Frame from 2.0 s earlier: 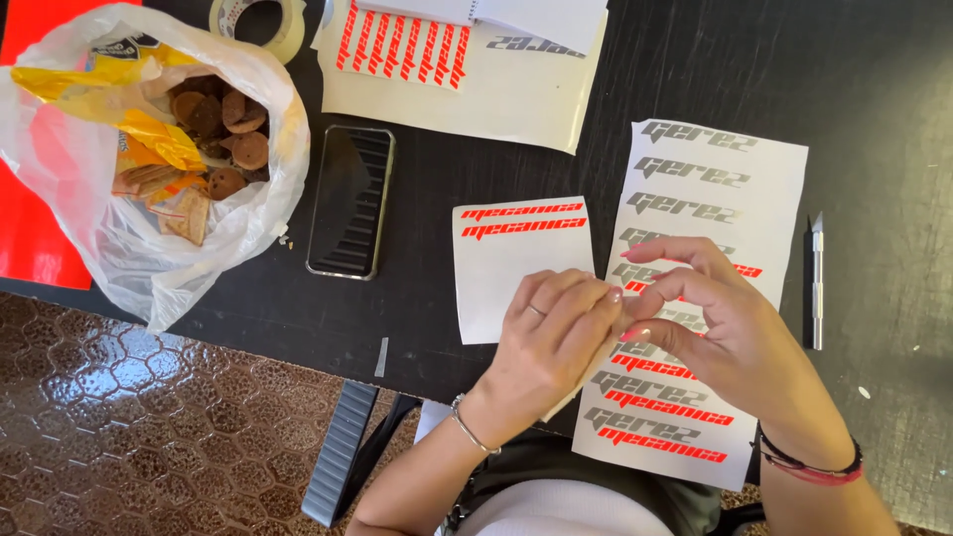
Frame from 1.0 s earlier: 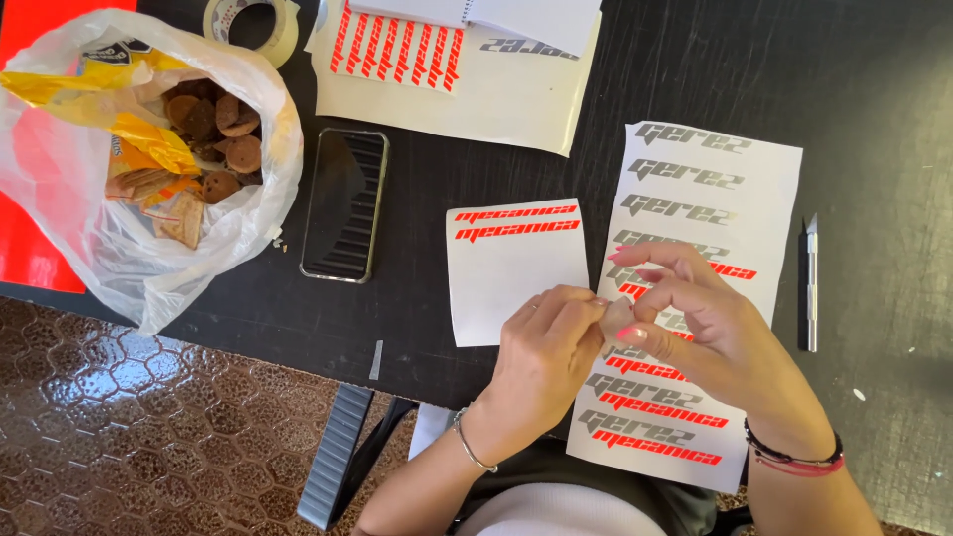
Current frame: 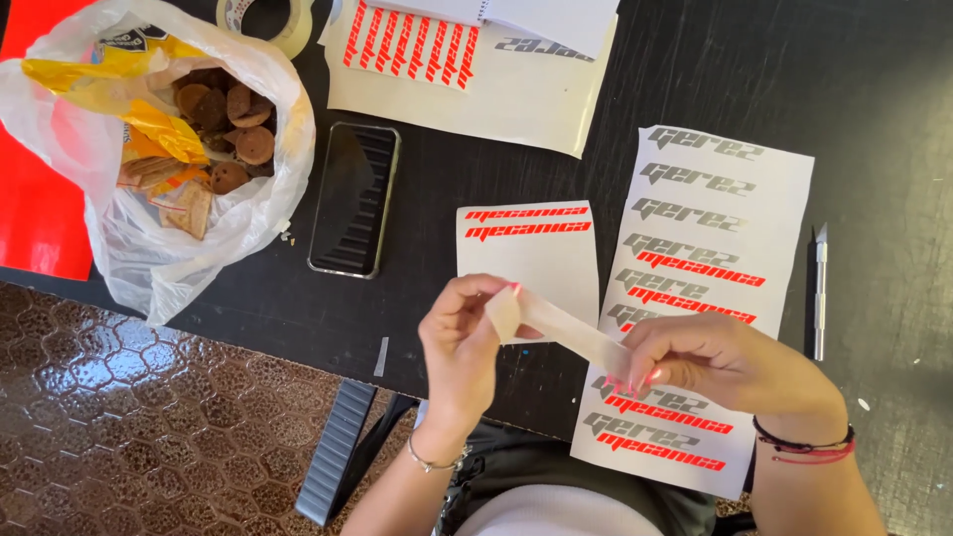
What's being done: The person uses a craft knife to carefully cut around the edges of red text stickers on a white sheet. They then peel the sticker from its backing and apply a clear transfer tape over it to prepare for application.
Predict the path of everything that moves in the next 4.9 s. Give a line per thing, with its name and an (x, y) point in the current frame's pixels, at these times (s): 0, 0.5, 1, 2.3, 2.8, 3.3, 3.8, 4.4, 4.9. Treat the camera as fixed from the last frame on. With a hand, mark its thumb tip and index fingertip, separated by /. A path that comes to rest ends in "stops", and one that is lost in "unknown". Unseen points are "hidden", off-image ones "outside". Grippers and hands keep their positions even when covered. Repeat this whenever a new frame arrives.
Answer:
translucent transfer tape strip: (563, 328) (532, 223) (530, 227) (532, 229) (551, 227) (517, 232) (512, 229) (517, 229) (519, 225)
left hand: (511, 298)/(509, 290) (453, 211)/(442, 246) (464, 219)/(448, 245) (464, 221)/(451, 250) (521, 250)/(534, 228) (562, 279)/(563, 240) (490, 278)/(486, 248) (488, 278)/(482, 246) (447, 245)/(420, 227)
right hand: (651, 374)/(630, 392) (607, 223)/(637, 199) (595, 215)/(616, 210) (653, 238)/(582, 216) (626, 240)/(588, 211) (635, 255)/(589, 216) (598, 260)/(574, 220) (611, 257)/(584, 218) (509, 267)/(483, 227)

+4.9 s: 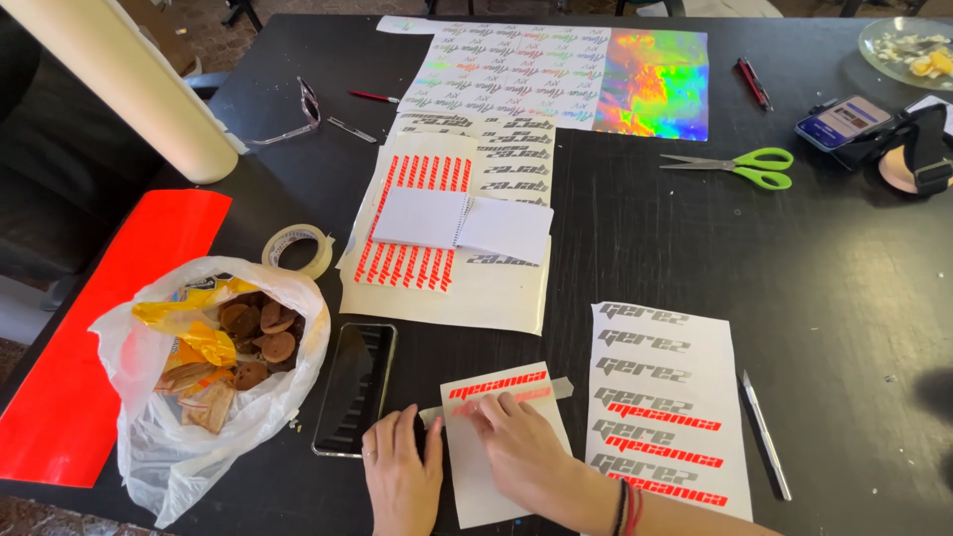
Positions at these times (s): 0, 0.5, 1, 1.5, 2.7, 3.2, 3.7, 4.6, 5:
left hand: (438, 423)/(413, 408) (441, 424)/(426, 416) (427, 416)/(422, 423) stops
right hand: (494, 439)/(468, 404) (488, 445)/(469, 432) (508, 432)/(482, 420) (491, 431)/(481, 429) (508, 417)/(467, 411) (584, 398)/(529, 395) (615, 390)/(575, 397) (547, 396)/(522, 412) (636, 388)/(571, 393)

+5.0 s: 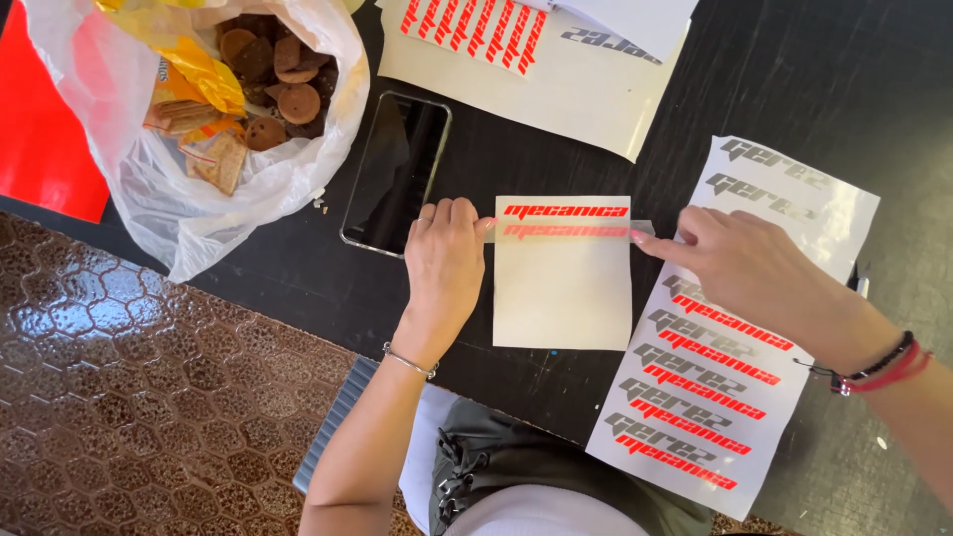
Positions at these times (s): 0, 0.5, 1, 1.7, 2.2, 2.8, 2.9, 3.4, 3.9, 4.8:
left hand: (490, 220)/(468, 234) (492, 220)/(468, 232) (496, 221)/(470, 229) (497, 232)/(494, 248) (507, 228)/(493, 233) (512, 220)/(498, 227) (514, 218)/(503, 227) (510, 223)/(500, 232) (509, 217)/(502, 224) (522, 210)/(515, 225)
right hand: (728, 249)/(645, 237) (550, 231)/(527, 246) (697, 242)/(642, 239) (582, 268)/(572, 240) (584, 263)/(575, 239) (585, 266)/(580, 249) (586, 265)/(580, 249) (586, 267)/(582, 245) (594, 262)/(581, 245) (608, 264)/(609, 251)

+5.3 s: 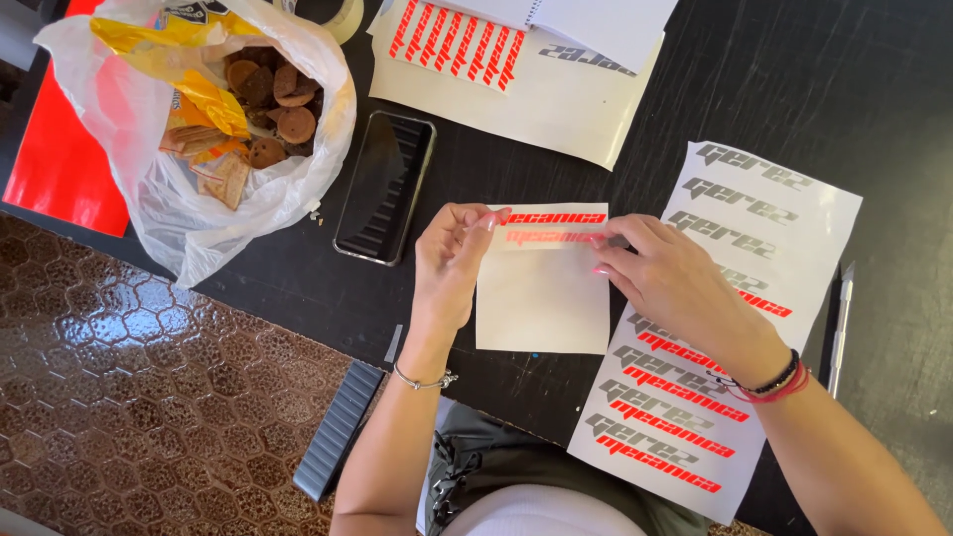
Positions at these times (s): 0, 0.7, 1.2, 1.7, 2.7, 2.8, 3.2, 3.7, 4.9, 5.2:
translucent transfer tape strip: (548, 237) (556, 236) (558, 238) (564, 241) (601, 265) (607, 267) (705, 293) (829, 252) (744, 258) (741, 260)
red mecanica text sticker: (554, 237) (560, 236) (560, 238) (565, 241) (588, 272) (598, 270) (696, 293) (819, 249) (742, 263) (738, 265)
small white backing sheet: (543, 280) (545, 281) (543, 281) (494, 218) stops
left hand: (494, 217)/(488, 231) (502, 217)/(504, 227) (503, 220)/(501, 230) (504, 228)/(503, 236) (580, 282)/(566, 295) (591, 282)/(576, 296) (719, 311)/(686, 318) (787, 227)/(747, 237) (671, 230)/(661, 233) (663, 226)/(659, 227)
right hand: (604, 266)/(605, 262) (607, 269)/(590, 255) (603, 271)/(608, 255) (600, 296)/(605, 280) (624, 252)/(625, 222) (627, 251)/(636, 240) (718, 295)/(688, 247) (881, 264)/(891, 282) (824, 294)/(836, 307) (816, 298)/(828, 306)

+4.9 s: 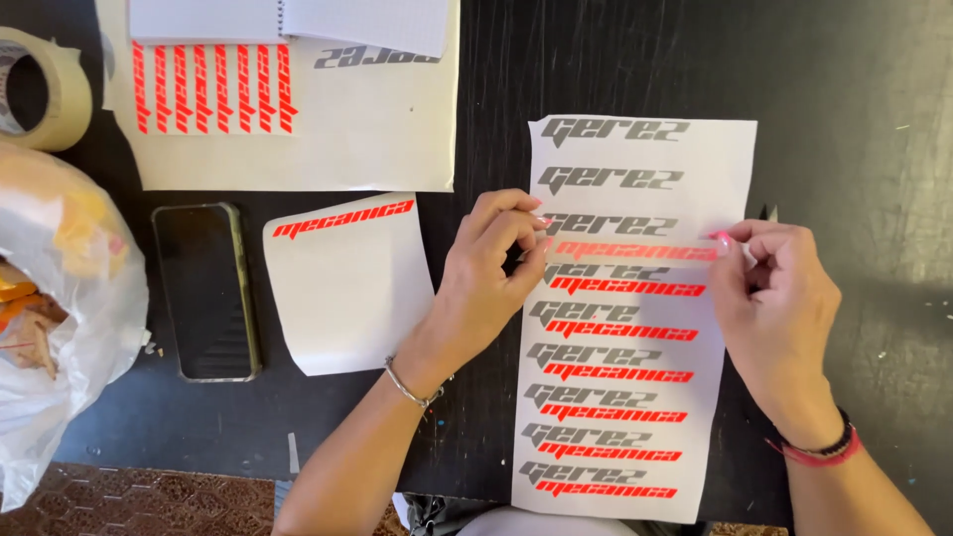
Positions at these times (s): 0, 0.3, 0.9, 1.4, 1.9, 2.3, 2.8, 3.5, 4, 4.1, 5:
left hand: (540, 245)/(524, 260) (533, 238)/(523, 250) (533, 233)/(520, 248) (532, 232)/(521, 246) (535, 229)/(532, 239) (533, 231)/(528, 243) (534, 229)/(528, 243) (535, 230)/(526, 245) (534, 230)/(528, 242) (535, 228)/(531, 240) (536, 227)/(538, 240)
right hand: (737, 256)/(751, 273) (733, 256)/(745, 267) (724, 250)/(739, 264) (723, 249)/(737, 263) (726, 246)/(738, 259) (729, 249)/(738, 259) (723, 242)/(739, 261) stops

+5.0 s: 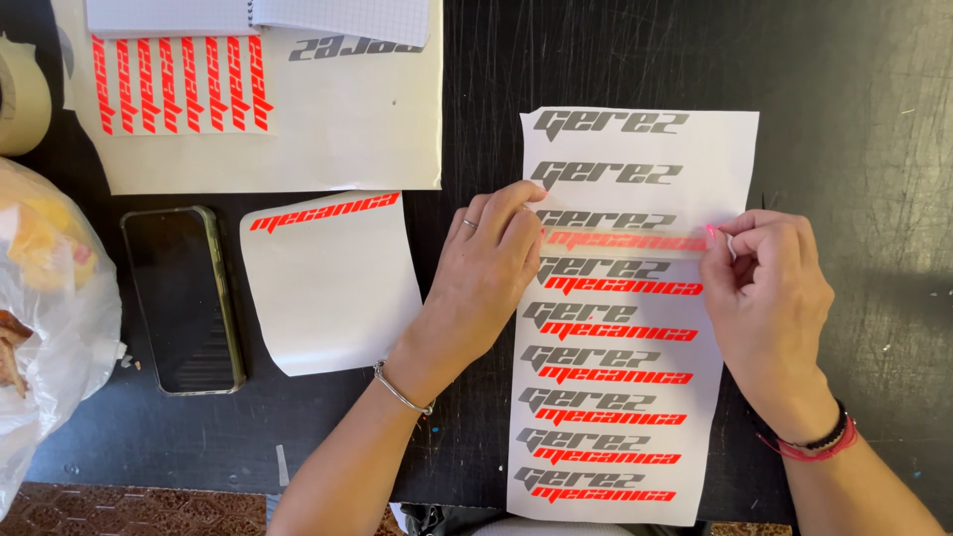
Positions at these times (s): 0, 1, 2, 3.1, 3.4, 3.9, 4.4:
silver craft knife: hidden hidden hidden hidden hidden (830, 225) (881, 287)

